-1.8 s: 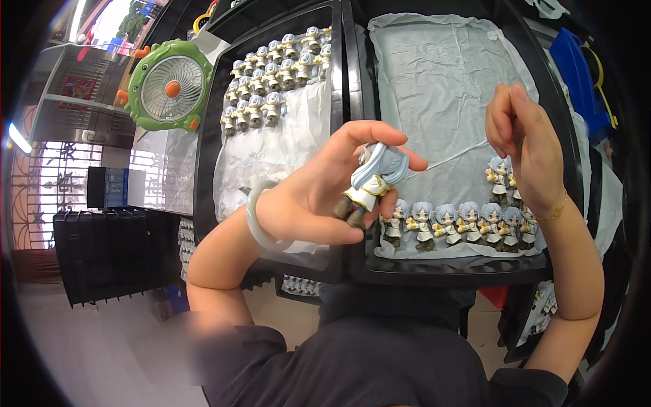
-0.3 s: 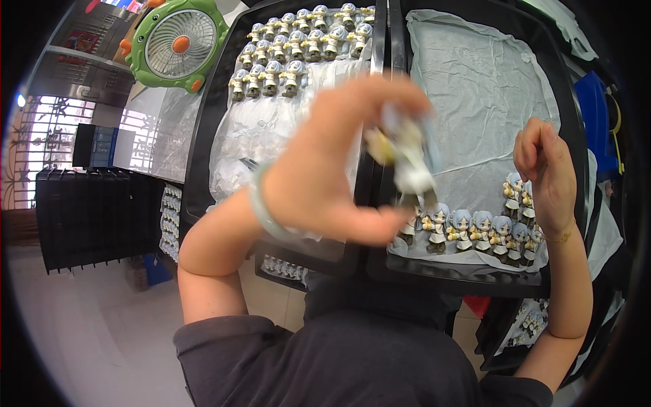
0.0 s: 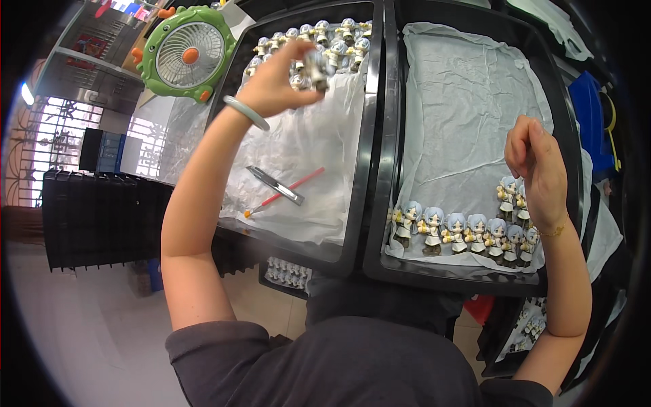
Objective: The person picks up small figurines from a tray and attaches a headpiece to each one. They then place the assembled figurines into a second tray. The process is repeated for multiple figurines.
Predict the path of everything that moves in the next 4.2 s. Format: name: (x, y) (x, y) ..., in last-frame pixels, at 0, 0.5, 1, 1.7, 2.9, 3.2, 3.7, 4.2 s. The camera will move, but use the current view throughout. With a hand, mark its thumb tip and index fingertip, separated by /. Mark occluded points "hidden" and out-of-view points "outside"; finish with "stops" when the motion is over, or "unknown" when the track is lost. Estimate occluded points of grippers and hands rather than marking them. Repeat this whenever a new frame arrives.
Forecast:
blue-haired figurine: (314, 69) (316, 80) (317, 90) stops
blue-haired figurine: (507, 195) (507, 195) (489, 148) (382, 168) (401, 204) (402, 214) (429, 244) (433, 250)
left hand: (313, 95)/(308, 49) (439, 113)/(456, 85) (489, 140)/(492, 120) (368, 229)/(405, 113) (389, 233)/(414, 167) (395, 255)/(406, 178) (416, 288)/(412, 223) (424, 291)/(417, 228)
right hand: (533, 117)/(523, 161) (569, 106)/(553, 142) (572, 108)/(556, 143) (552, 113)/(542, 152) (548, 119)/(539, 158) (548, 120)/(539, 159) (446, 221)/(464, 227) (442, 223)/(451, 245)

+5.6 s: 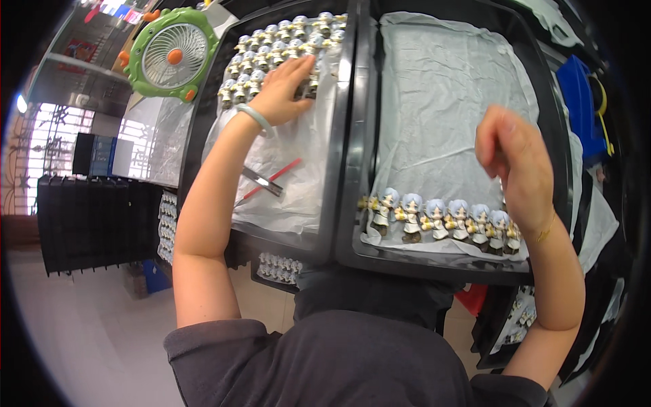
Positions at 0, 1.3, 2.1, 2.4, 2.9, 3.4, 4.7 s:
blue-haired figurine: hidden (362, 153) (375, 188) (367, 175) (371, 177) (300, 64) hidden
left hand: (304, 98)/(312, 58) (345, 206)/(372, 94) (361, 229)/(384, 142) (366, 206)/(376, 127) (367, 209)/(383, 132) (318, 79)/(309, 40) (526, 187)/(528, 170)
right hand: (504, 110)/(492, 161) (517, 96)/(501, 140) (511, 104)/(497, 146) (510, 102)/(495, 146) (512, 104)/(498, 146) (521, 102)/(504, 141) (447, 190)/(462, 186)

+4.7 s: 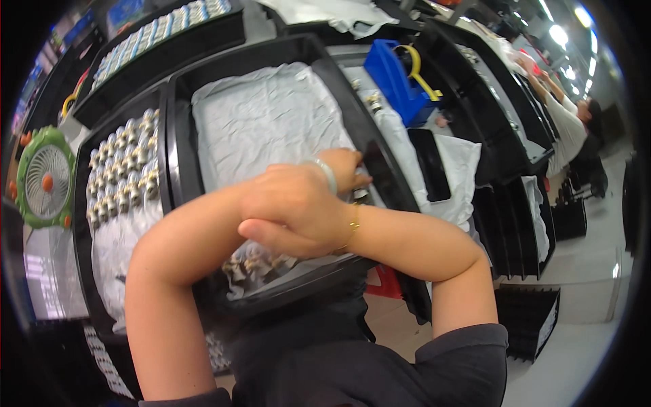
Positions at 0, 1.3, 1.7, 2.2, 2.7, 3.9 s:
blue-haired figurine: (360, 183) (190, 245) (192, 246) (204, 255) (228, 155) hidden
left hand: (364, 180)/(360, 165) (201, 270)/(181, 212) (203, 266)/(181, 212) (214, 283)/(195, 218) (230, 211)/(197, 132) (246, 265)/(247, 246)
right hand: (249, 233)/(265, 222) (285, 147)/(296, 182) (291, 142)/(299, 177) (267, 175)/(281, 197) (249, 184)/(242, 181) (440, 71)/(432, 60)

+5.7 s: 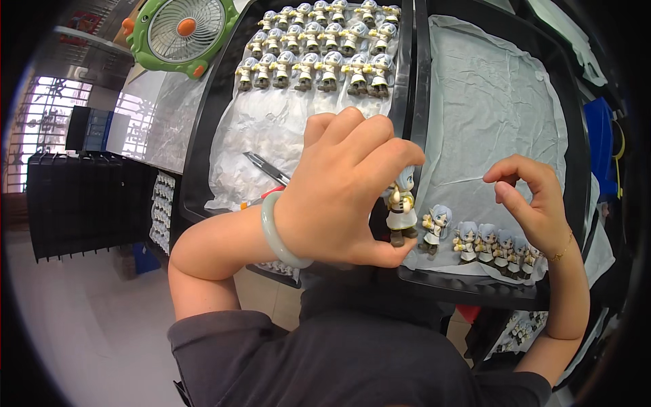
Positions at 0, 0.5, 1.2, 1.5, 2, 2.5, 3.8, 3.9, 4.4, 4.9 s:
blue-haired figurine: (402, 206) (405, 205) (233, 93) (241, 108) stops
blue-haired figurine: (437, 228) (437, 228) (437, 228) (437, 228) (430, 242) (444, 199) (423, 181) (365, 85) (247, 104) (255, 110)
left hand: (393, 230)/(418, 162) (393, 224)/(429, 163) (230, 112)/(238, 74) (238, 121)/(253, 71) (433, 222)/(433, 211) (422, 265)/(456, 139) (402, 214)/(442, 135) (367, 137)/(367, 35) (240, 126)/(249, 80) (455, 231)/(457, 220)
right hand: (498, 189)/(493, 184) (499, 189)/(494, 184) (498, 173)/(493, 173) (499, 174)/(495, 174) (499, 153)/(495, 158) (495, 168)/(493, 173) (501, 163)/(498, 167) (503, 165)/(499, 168) (507, 164)/(503, 168) (508, 144)/(500, 144)

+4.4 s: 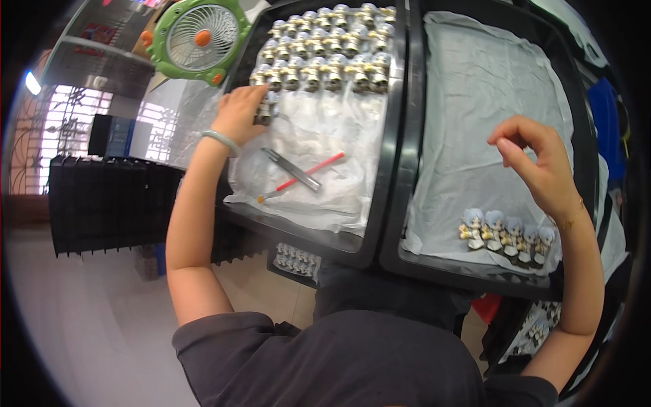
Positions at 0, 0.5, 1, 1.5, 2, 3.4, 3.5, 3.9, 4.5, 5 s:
blue-haired figurine: (472, 229) (480, 234) (425, 150) (407, 172) (408, 187) hidden hidden hidden hidden hidden
blue-haired figurine: (493, 231) (493, 231) (493, 231) (493, 231) (493, 231) (493, 231) (493, 231) (490, 229) (422, 151) (405, 168)
left hand: (259, 128)/(265, 86) (461, 219)/(464, 208) (408, 152)/(438, 107) (384, 232)/(427, 116) (403, 228)/(423, 142) (418, 212)/(447, 182) (440, 214)/(468, 187) (487, 227)/(484, 204) (404, 208)/(439, 93) (401, 202)/(422, 124)
right hand: (501, 143)/(499, 149) (502, 124)/(496, 127) (497, 136)/(497, 141) (498, 141)/(497, 147) (502, 143)/(499, 148) unknown

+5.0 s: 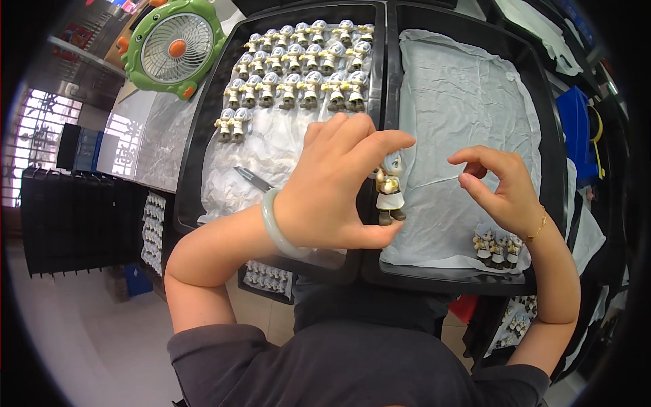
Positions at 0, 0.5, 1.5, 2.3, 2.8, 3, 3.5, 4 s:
blue-haired figurine: (390, 187) (391, 190) (259, 126) stops
blue-haired figurine: (483, 245) (483, 245) (483, 245) (417, 168) (404, 190) (410, 186) (403, 189) (286, 70)
left hand: (383, 219)/(405, 145) (382, 210)/(409, 150) (461, 217)/(489, 196) (403, 201)/(425, 137) (391, 220)/(436, 147) (387, 206)/(428, 145) (394, 222)/(412, 146) (282, 104)/(283, 40)
right hand: (465, 179)/(456, 164) (464, 179)/(456, 167) (519, 111)/(512, 101) (493, 133)/(482, 129) (490, 138)/(480, 136) (492, 139)/(481, 137) (494, 140)/(483, 138) (493, 135)/(482, 132)

